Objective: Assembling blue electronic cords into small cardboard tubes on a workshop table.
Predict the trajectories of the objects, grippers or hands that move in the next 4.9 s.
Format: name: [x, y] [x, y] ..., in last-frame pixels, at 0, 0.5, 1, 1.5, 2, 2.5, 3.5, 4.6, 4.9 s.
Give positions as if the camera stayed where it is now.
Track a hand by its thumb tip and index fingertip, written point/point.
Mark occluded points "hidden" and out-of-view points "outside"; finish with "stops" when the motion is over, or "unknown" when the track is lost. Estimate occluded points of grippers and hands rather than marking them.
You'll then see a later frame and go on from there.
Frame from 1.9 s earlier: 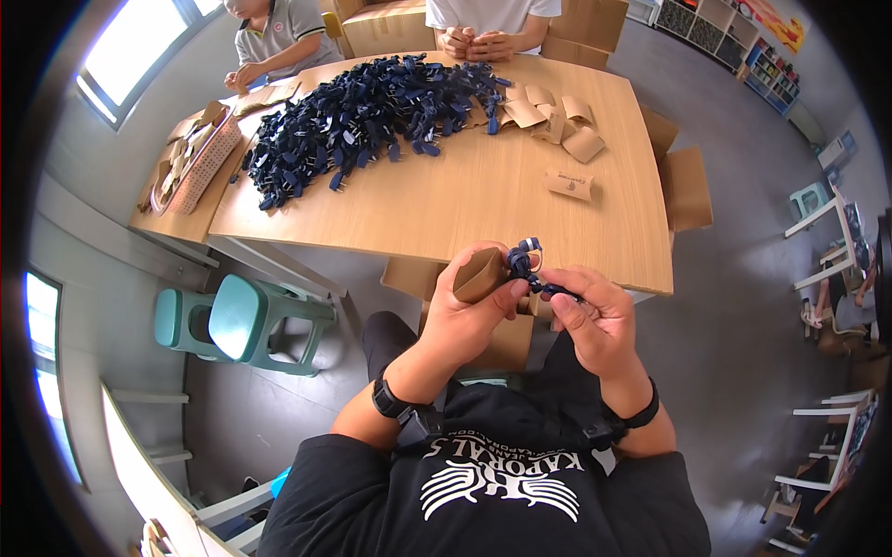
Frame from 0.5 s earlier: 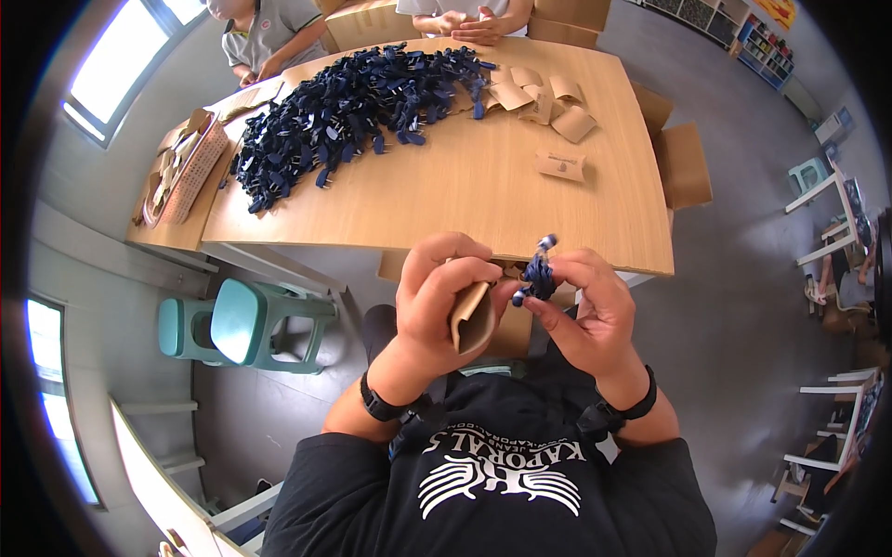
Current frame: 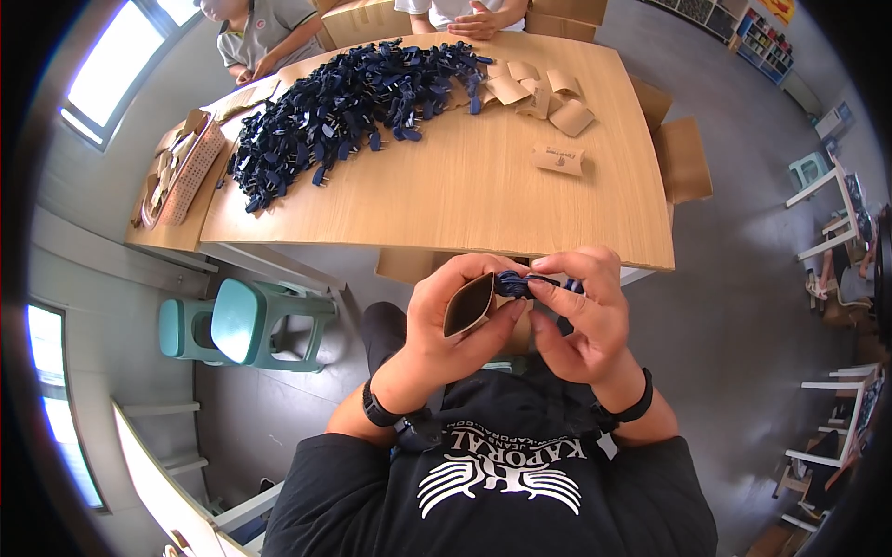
small brown cardboard sleeve box: [470, 305] [470, 292] [464, 295] [481, 295] [494, 277] [523, 306] [526, 228] [523, 206] [521, 201]
bundled blue cord: [521, 285] [513, 283] [514, 280] [529, 282] [606, 272] [572, 296] [535, 220] hidden hidden
left hand: [516, 309]/[509, 273] [499, 299]/[502, 266] [499, 301]/[497, 267] [514, 295]/[515, 271] [539, 316]/[530, 257] [559, 338]/[546, 288] [547, 256]/[549, 222] [538, 220]/[534, 216] [536, 217]/[533, 214]
right hand: [534, 310]/[536, 290] [568, 296]/[570, 273] [545, 292]/[548, 260] [530, 300]/[532, 271] [583, 283]/[604, 235] [570, 306]/[599, 292] [541, 228]/[529, 206] [522, 216]/[533, 214] [523, 211]/[539, 208]

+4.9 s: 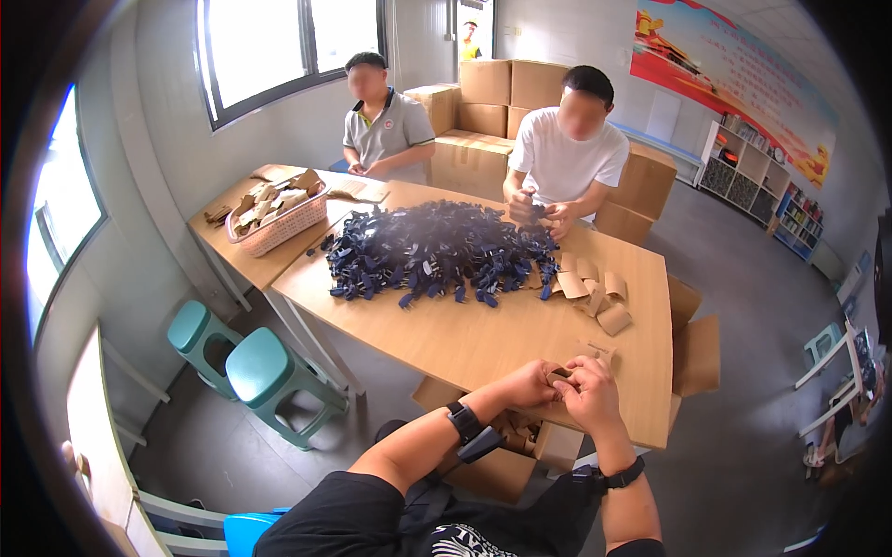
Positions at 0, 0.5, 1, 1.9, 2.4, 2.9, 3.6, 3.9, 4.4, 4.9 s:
small brown cardboard sleeve box: [559, 377] [566, 376] [556, 396] [573, 433] [582, 454] hidden hidden hidden hidden hidden
teal plastic stool: hidden hidden hidden [470, 523] [439, 556] outside stops
left hand: [566, 392]/[564, 389] [559, 379]/[572, 383] [552, 392]/[573, 390] [472, 465]/[478, 457] [583, 474]/[602, 460] [600, 442]/[602, 401] [584, 450]/[597, 429] [695, 400]/[679, 400] [737, 319]/[732, 324] [709, 231]/[709, 233]
right hand: [559, 385]/[571, 386] [561, 389]/[564, 380] [562, 394]/[561, 384] [488, 551]/[494, 539] outside outside [728, 530]/[718, 531] [765, 476]/[756, 478] [784, 355]/[781, 358] [768, 271]/[767, 273]

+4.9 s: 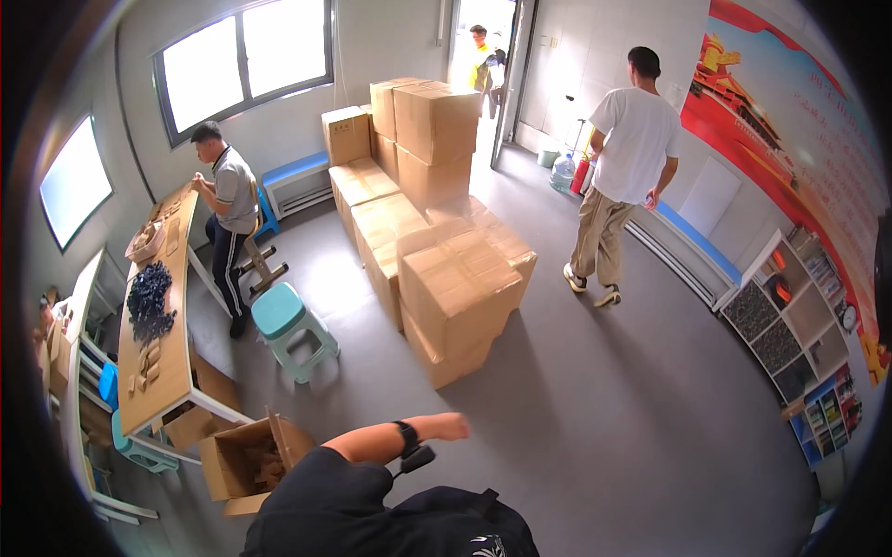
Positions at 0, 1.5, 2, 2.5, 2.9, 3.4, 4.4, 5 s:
gray-framed glass door: [513, 81] [513, 81] [513, 81] [522, 71] [531, 88] [532, 99] hidden hidden
left hand: [462, 437]/[465, 439] [532, 167]/[529, 170] [473, 162]/[471, 167] [472, 124]/[471, 127] [463, 125]/[461, 129] [479, 115]/[479, 119] [442, 124]/[442, 127] [469, 108]/[469, 110]
right hand: outside [609, 210]/[613, 213] [540, 115]/[543, 119] [559, 93]/[570, 97] [568, 95]/[575, 99] [540, 93]/[549, 95] [496, 125]/[494, 127] [501, 113]/[503, 113]

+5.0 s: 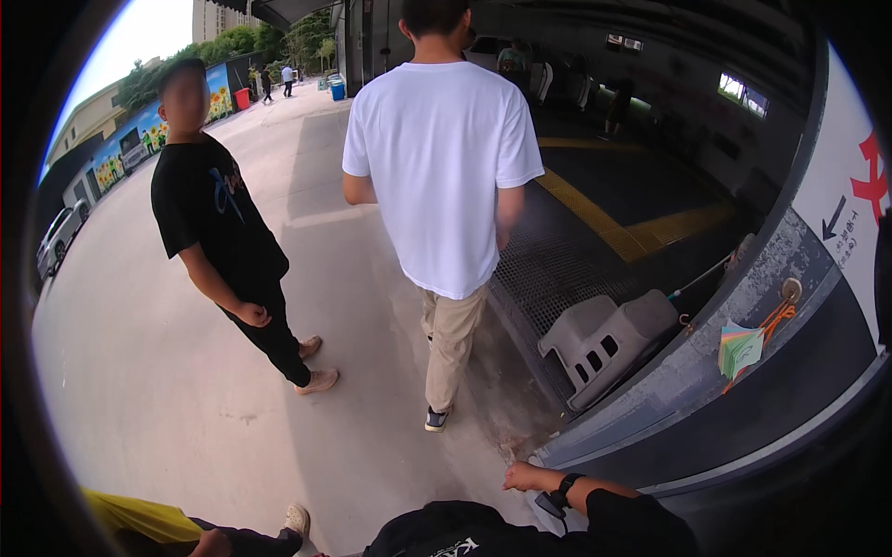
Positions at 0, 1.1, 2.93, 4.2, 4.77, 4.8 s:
left hand: [316, 554]/[322, 553] [384, 258]/[386, 262] [505, 164]/[506, 166] [591, 131]/[592, 134] [581, 145]/[580, 146] [579, 146]/[578, 147]
right hand: [498, 489]/[511, 487] [490, 311]/[493, 326] [592, 186]/[592, 192] [625, 179]/[625, 182] [648, 163]/[647, 166] [649, 166]/[648, 168]

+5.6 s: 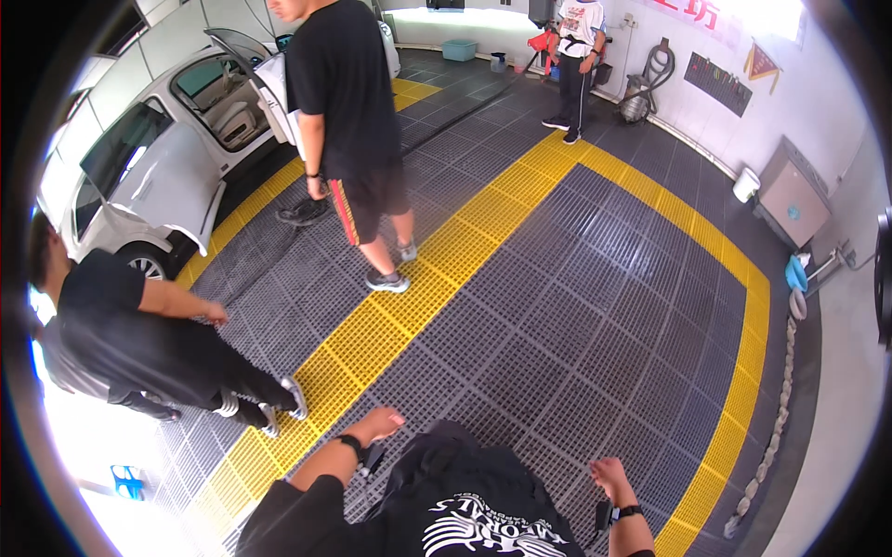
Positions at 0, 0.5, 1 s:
left hand: [398, 424]/[398, 426] [412, 318]/[409, 319] [469, 185]/[467, 191]
right hand: [587, 462]/[591, 470] [606, 341]/[604, 348] [604, 243]/[603, 245]

